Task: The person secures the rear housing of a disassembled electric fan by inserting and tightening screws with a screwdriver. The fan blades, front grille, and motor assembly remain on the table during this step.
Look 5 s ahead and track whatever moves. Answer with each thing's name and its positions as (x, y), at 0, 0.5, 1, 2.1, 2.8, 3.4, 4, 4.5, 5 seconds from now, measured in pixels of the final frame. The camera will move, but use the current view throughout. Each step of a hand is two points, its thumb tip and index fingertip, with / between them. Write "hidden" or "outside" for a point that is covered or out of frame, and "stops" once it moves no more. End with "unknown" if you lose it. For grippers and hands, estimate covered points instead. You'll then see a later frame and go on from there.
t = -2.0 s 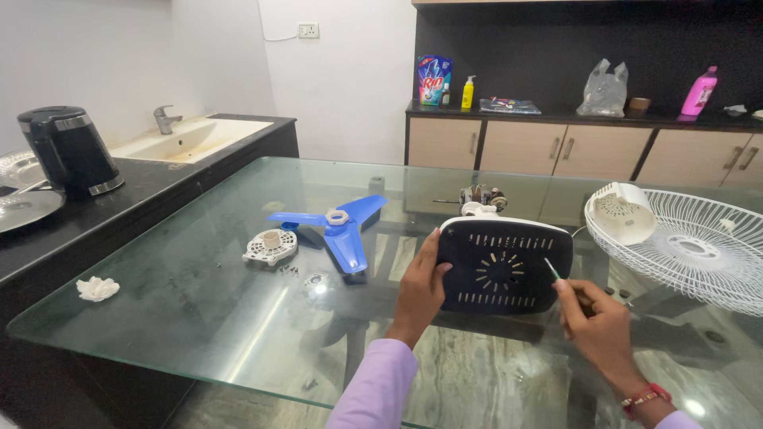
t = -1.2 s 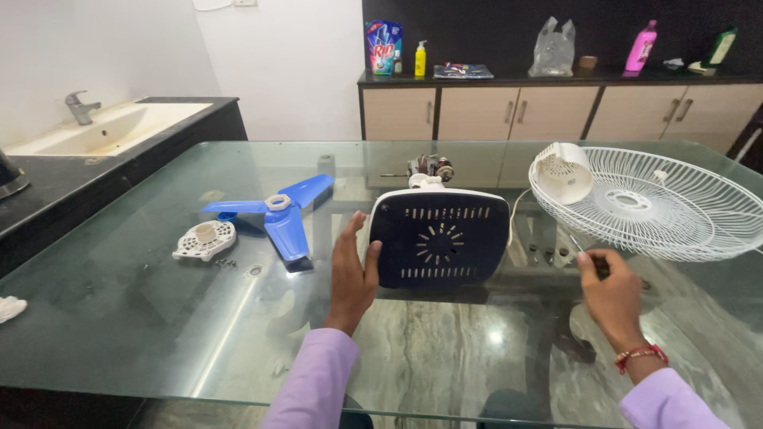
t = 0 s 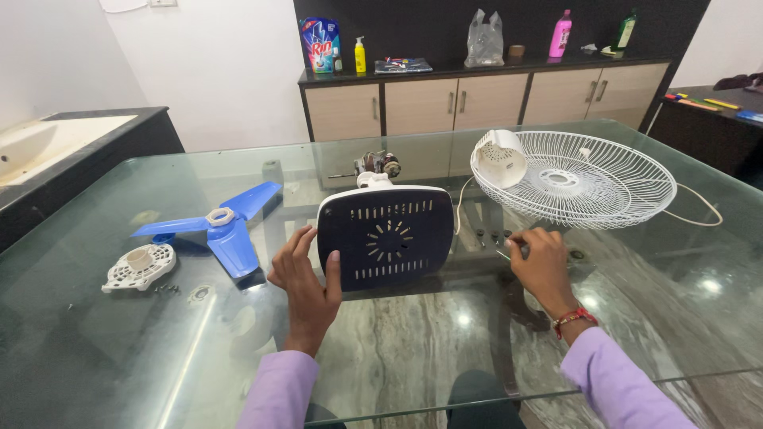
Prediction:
small black rubber foot: (482, 244) hidden hidden (464, 220) (464, 220) (459, 252) (460, 263) stops
left hand: (335, 255)/(312, 229) (340, 253)/(317, 227) (339, 254)/(317, 227) (444, 208)/(437, 173) (411, 200)/(411, 187) (412, 201)/(412, 186) (411, 201)/(412, 187) (412, 201)/(413, 188) (423, 208)/(419, 179)
right hand: (510, 245)/(512, 241) (478, 236)/(481, 229) (474, 232)/(478, 227) (462, 228)/(464, 213) (464, 230)/(467, 214) (460, 259)/(457, 250) (500, 230)/(501, 225) (479, 247)/(486, 243) (489, 219)/(485, 218)

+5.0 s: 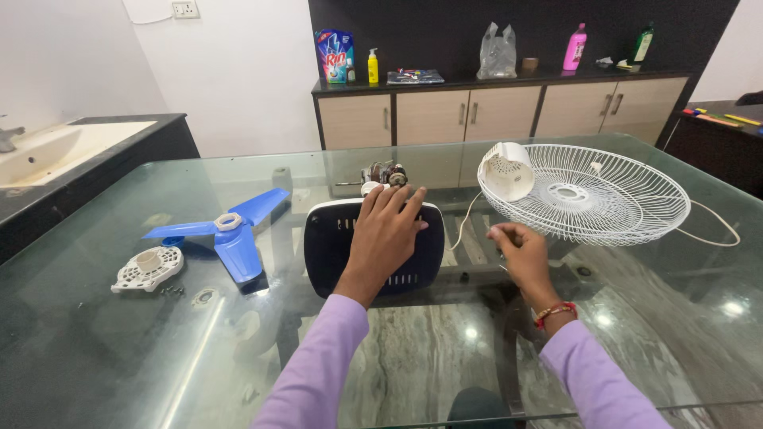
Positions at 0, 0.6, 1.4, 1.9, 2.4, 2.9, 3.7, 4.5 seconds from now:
small black rubber foot: (464, 278) (470, 277) (473, 269) (447, 270) (420, 271) (425, 279) stops
small metal screw: (490, 235) (504, 231) (496, 231) (463, 251) (429, 273) (423, 278) (417, 282) (420, 285)
left hand: (426, 220)/(422, 191) (478, 281)/(475, 263) (479, 273)/(479, 248) (422, 281)/(410, 250) (418, 283)/(404, 256) (414, 284)/(404, 256) stops
right hand: (494, 232)/(490, 231) (512, 228)/(509, 225) (503, 231)/(498, 228) (472, 247)/(468, 235) (436, 282)/(435, 269) (431, 288)/(430, 273) (429, 295)/(421, 281) (427, 293)/(427, 284)

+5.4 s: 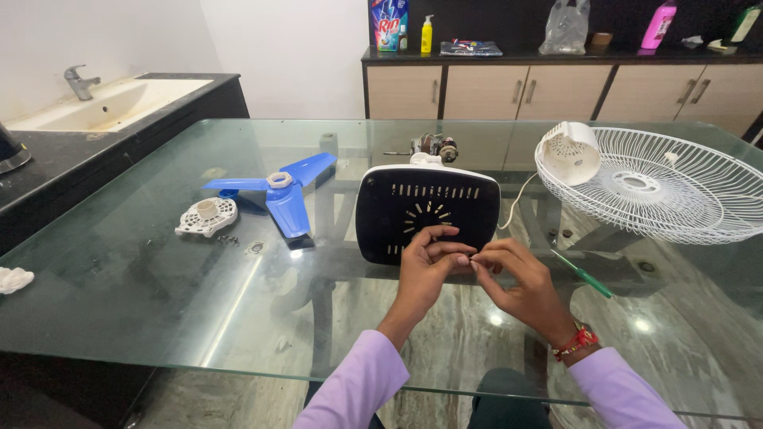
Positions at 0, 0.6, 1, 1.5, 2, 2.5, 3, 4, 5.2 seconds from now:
small black rubber foot: (470, 259) (467, 256) (466, 253) (465, 254) (470, 257) (468, 258) (467, 260) (463, 265) (512, 203)
small metal screw: (471, 259) (468, 255) (468, 253) (465, 254) (470, 257) (468, 258) (467, 260) (463, 265) (512, 203)
left hand: (462, 254)/(456, 228) (461, 253)/(453, 229) (461, 255)/(454, 227) (462, 257)/(455, 228) (463, 257)/(457, 229) (466, 261)/(460, 227) (463, 260)/(458, 225) (459, 260)/(455, 227) (443, 211)/(434, 172)
right hand: (477, 270)/(475, 258) (474, 269)/(470, 254) (482, 270)/(476, 253) (476, 270)/(475, 241) (473, 269)/(469, 250) (472, 270)/(471, 252) (470, 272)/(466, 249) (468, 274)/(467, 264) (514, 210)/(516, 196)

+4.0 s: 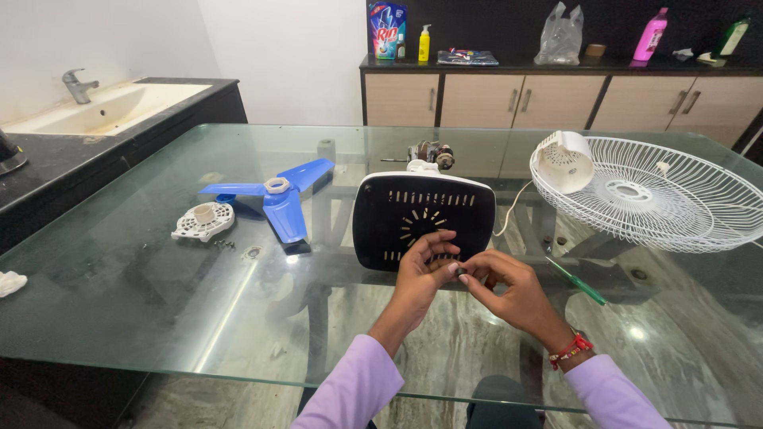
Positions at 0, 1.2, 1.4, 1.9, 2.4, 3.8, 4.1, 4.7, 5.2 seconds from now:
green-handled screwdriver: (573, 279) (573, 279) (573, 279) (573, 279) (573, 279) (573, 279) (573, 279) (580, 284) (565, 236)
small black rubber foot: (460, 272) (508, 210) (498, 200) (493, 200) (492, 199) (492, 198) (493, 199) hidden hidden
small metal screw: (460, 272) (508, 210) (498, 200) (493, 200) (492, 199) hidden hidden hidden hidden
left hand: (456, 267)/(452, 234) (441, 218)/(432, 179) (414, 216)/(388, 179) (411, 220)/(385, 183) (412, 221)/(386, 183) (487, 197)/(479, 186) (485, 197)/(478, 185) (482, 194)/(477, 183) (477, 192)/(480, 183)
right hand: (465, 281)/(465, 271) (511, 217)/(513, 204) (499, 208)/(499, 198) (494, 208)/(493, 199) (493, 207)/(493, 198) (498, 205)/(491, 193) (501, 206)/(499, 191) (570, 291)/(584, 280) (556, 248)/(564, 230)

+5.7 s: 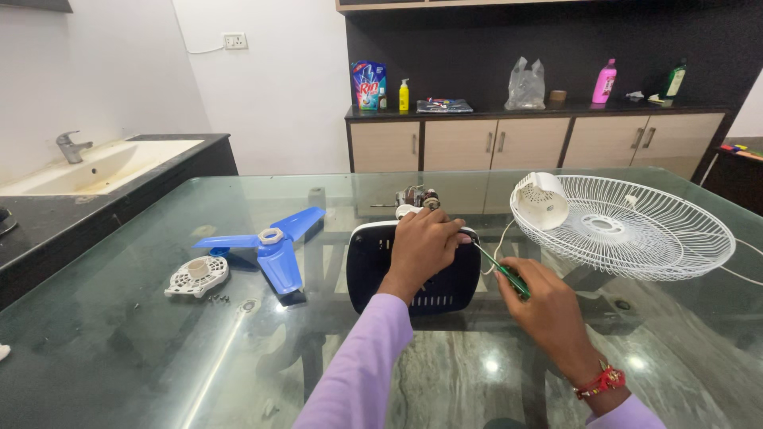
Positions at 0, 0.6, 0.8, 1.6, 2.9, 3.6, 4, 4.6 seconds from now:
right hand: (500, 277)/(506, 261) (497, 272)/(504, 258) (487, 270)/(497, 261) (484, 268)/(494, 255) (487, 262)/(496, 261) (488, 265)/(501, 262) (491, 264)/(500, 258) (486, 259)/(496, 269)

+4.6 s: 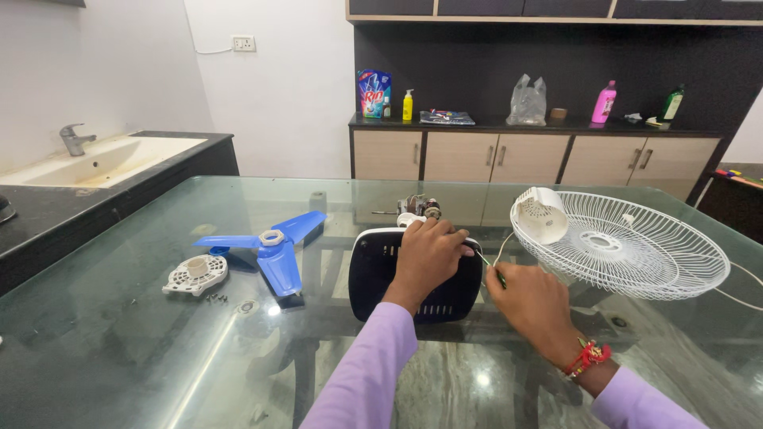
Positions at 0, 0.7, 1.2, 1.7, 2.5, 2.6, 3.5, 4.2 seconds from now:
left hand: (468, 247)/(465, 235) (468, 246)/(466, 235) (470, 247)/(466, 235) (468, 246)/(467, 235) (468, 245)/(466, 233) (470, 248)/(467, 234) (453, 265)/(431, 221) (456, 265)/(429, 225)

